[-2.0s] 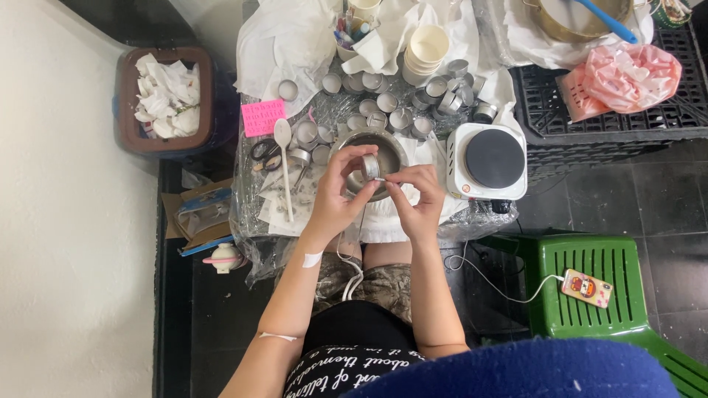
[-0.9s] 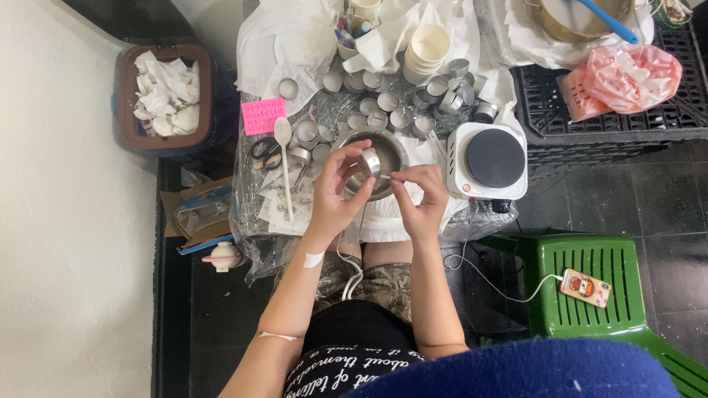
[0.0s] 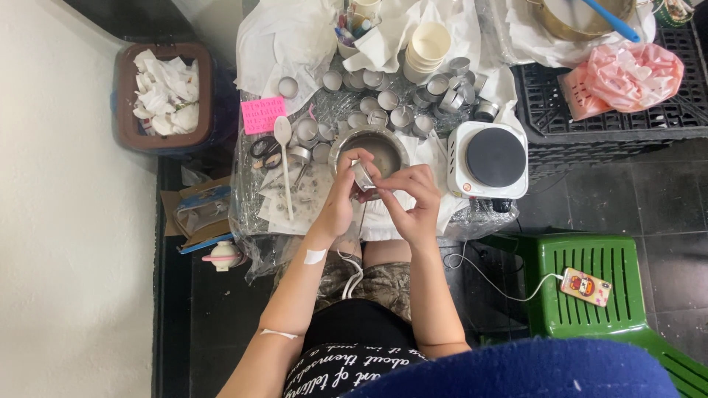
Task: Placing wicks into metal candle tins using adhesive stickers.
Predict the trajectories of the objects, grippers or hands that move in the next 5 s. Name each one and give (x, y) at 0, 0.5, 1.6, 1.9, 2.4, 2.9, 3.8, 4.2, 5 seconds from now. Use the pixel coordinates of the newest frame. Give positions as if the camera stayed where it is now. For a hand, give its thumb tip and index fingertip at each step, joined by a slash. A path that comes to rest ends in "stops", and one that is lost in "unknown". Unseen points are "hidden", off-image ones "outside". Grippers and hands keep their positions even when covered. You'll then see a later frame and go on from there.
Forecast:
small silver candle tin: (363, 176) (362, 178) (362, 184) (364, 186) (353, 169) (344, 168) (349, 165) (344, 167) (352, 164)
thin metal pick tool: (374, 189) (369, 190) (373, 187) (375, 182) (372, 170) (375, 170) (389, 167) (384, 175) (375, 177)
left hand: (349, 168)/(369, 159) (356, 172)/(371, 169) (365, 195)/(368, 170) (367, 197)/(365, 163) (363, 175)/(359, 162) (368, 171)/(351, 162) (369, 168)/(359, 156) (330, 158)/(345, 154) (334, 151)/(360, 152)
right hand: (379, 191)/(381, 183) (377, 192)/(377, 185) (378, 190)/(379, 184) (380, 186)/(381, 180) (383, 175)/(383, 169) (381, 174)/(382, 170) (392, 172)/(391, 167) (377, 178)/(391, 176) (383, 182)/(385, 177)

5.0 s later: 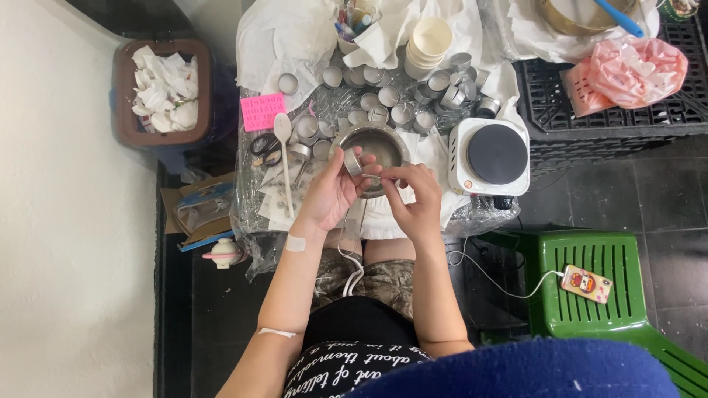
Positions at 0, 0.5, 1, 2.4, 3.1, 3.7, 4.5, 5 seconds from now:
small silver candle tin: (352, 163) (357, 166) (361, 171) (342, 163) (351, 164) (346, 165) (357, 164) (295, 136)
thin metal pick tool: (375, 176) (374, 176) (376, 178) hidden (389, 163) (390, 178) hidden hidden
left hand: (334, 150)/(360, 150) (350, 160)/(366, 148) (359, 177)/(373, 149) (319, 151)/(354, 149) (329, 153)/(358, 151) (323, 155)/(351, 155) (343, 165)/(351, 149) (309, 139)/(287, 121)
right hand: (383, 180)/(385, 175) (382, 181)/(385, 177) (385, 181)/(387, 177) (387, 177)/(381, 150) (395, 171)/(393, 166) (377, 172)/(395, 187) (392, 176)/(383, 160) (396, 174)/(391, 163)

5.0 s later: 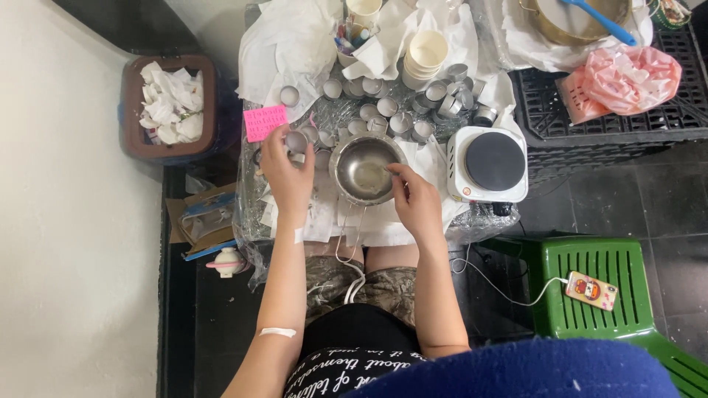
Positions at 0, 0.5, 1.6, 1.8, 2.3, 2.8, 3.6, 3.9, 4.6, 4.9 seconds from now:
small silver candle tin: (295, 142) hidden hidden hidden (306, 117) stops
small silver candle tin: (332, 87) (332, 87) (347, 94) (355, 124) (364, 154) (361, 158) (356, 158) (352, 156) (359, 158) (364, 158)
thin metal pick tool: hidden hidden hidden hidden (380, 164) (376, 163) (369, 169) (363, 171) stops
left hand: (310, 145)/(288, 127) (335, 126)/(319, 112) (347, 100)/(340, 101) (349, 124)/(353, 127) (344, 146)/(360, 142) (343, 149)/(365, 141) (338, 142)/(364, 144) (335, 139)/(363, 147) (342, 142)/(368, 151) (347, 144)/(373, 151)
right hand: (395, 178)/(390, 167) (394, 180)/(390, 167) (392, 180)/(387, 168) (389, 173)/(386, 162) (383, 169)/(385, 164) (380, 173)/(383, 169) (375, 176)/(377, 173) (370, 178)/(370, 172) stops

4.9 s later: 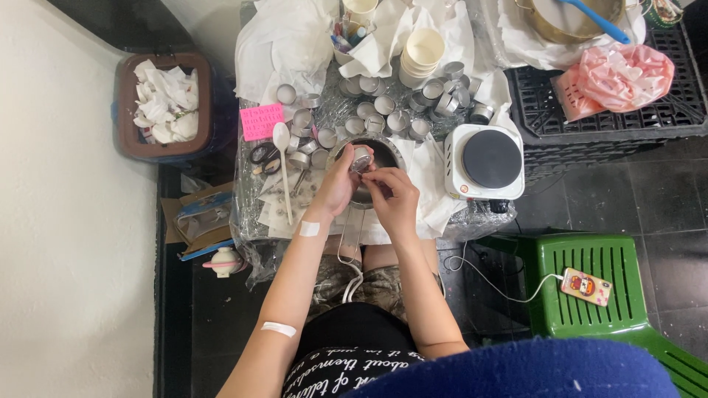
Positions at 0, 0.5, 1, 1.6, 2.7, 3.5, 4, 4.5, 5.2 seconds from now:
thin metal pick tool: (361, 176) (364, 174) (366, 175) (369, 176) hidden hidden hidden (372, 176) (383, 172)
left hand: (345, 145)/(370, 152) (351, 149)/(373, 153) (350, 155)/(359, 141) (362, 168)/(361, 144) (366, 174)/(366, 150) (355, 171)/(357, 147) (359, 176)/(348, 151) (367, 179)/(356, 155) (347, 170)/(350, 156)
right hand: (367, 179)/(368, 173) (369, 178)/(371, 174) (392, 181)/(382, 158) (370, 180)/(374, 173) (373, 182)/(377, 179) (373, 185)/(377, 182) (371, 182)/(374, 172) (375, 178)/(378, 173) (383, 178)/(384, 171)

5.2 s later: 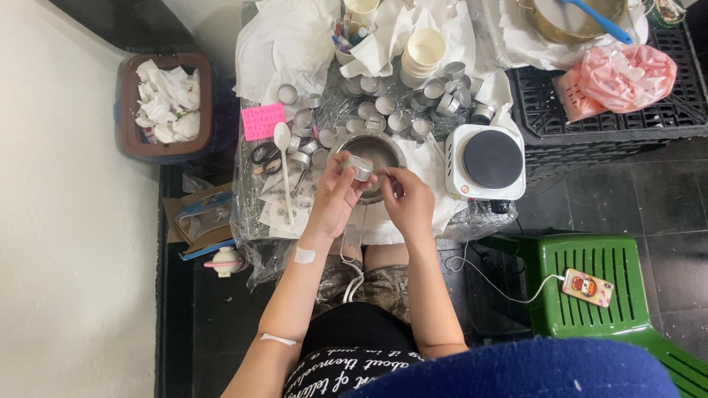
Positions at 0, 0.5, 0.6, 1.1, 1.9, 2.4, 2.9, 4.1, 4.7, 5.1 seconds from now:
small silver candle tin: (358, 168) (351, 177) (350, 178) (342, 168) (348, 168) (359, 169) (365, 171) stops
thin metal pick tool: (384, 172) (386, 177) (386, 170) hidden hidden hidden (374, 186) stops
left hand: (347, 170)/(351, 156) (338, 163)/(357, 176) (340, 164)/(357, 168) (344, 181)/(342, 157) (342, 174)/(353, 157) (357, 179)/(361, 157) (368, 187)/(361, 155) (367, 190)/(367, 157) stops
right hand: (383, 178)/(384, 171) (380, 179)/(388, 188) (386, 174)/(380, 173) (385, 179)/(386, 164) (393, 174)/(393, 166) (389, 176)/(390, 169) (381, 191)/(379, 184) stops

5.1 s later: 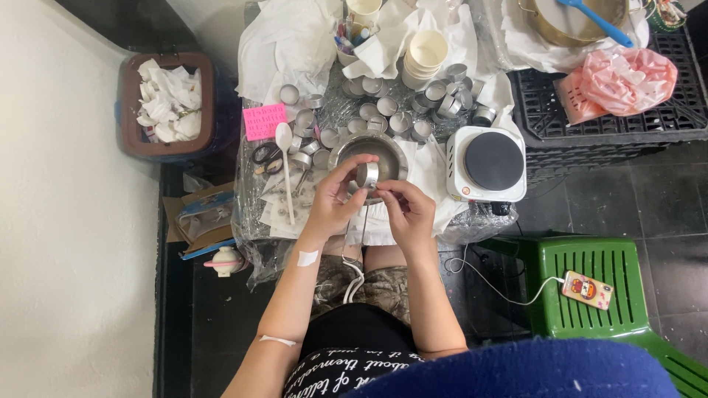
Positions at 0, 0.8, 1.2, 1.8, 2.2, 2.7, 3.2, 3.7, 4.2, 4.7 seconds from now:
small silver candle tin: (367, 175) (373, 187) (366, 167) (371, 175) (370, 179) (350, 168) (308, 124) (306, 122) stops
small silver candle tin: (313, 103) (313, 103) (313, 103) (313, 103) (313, 103) (313, 103) (313, 103) (329, 101) (357, 151) (361, 153)
thin metal pick tool: (374, 189) (386, 179) (376, 183) (383, 179) (385, 176) (386, 174) (383, 170) (379, 166) (375, 163) (373, 165)
left hand: (368, 192)/(370, 159) (370, 203)/(377, 171) (368, 184)/(362, 150) (372, 191)/(373, 160) (369, 196)/(369, 167) (360, 178)/(347, 153) (324, 121)/(312, 103) (329, 103)/(326, 103) (340, 143)/(361, 140) (346, 149)/(353, 146)
right hand: (381, 191)/(381, 186) (392, 184)/(391, 177) (382, 189)/(384, 182) (389, 183)/(389, 176) (386, 179)/(381, 165) (380, 176)/(387, 174) (385, 174)/(378, 161) (372, 175)/(367, 165) (379, 167)/(382, 169) (377, 170)/(377, 167)

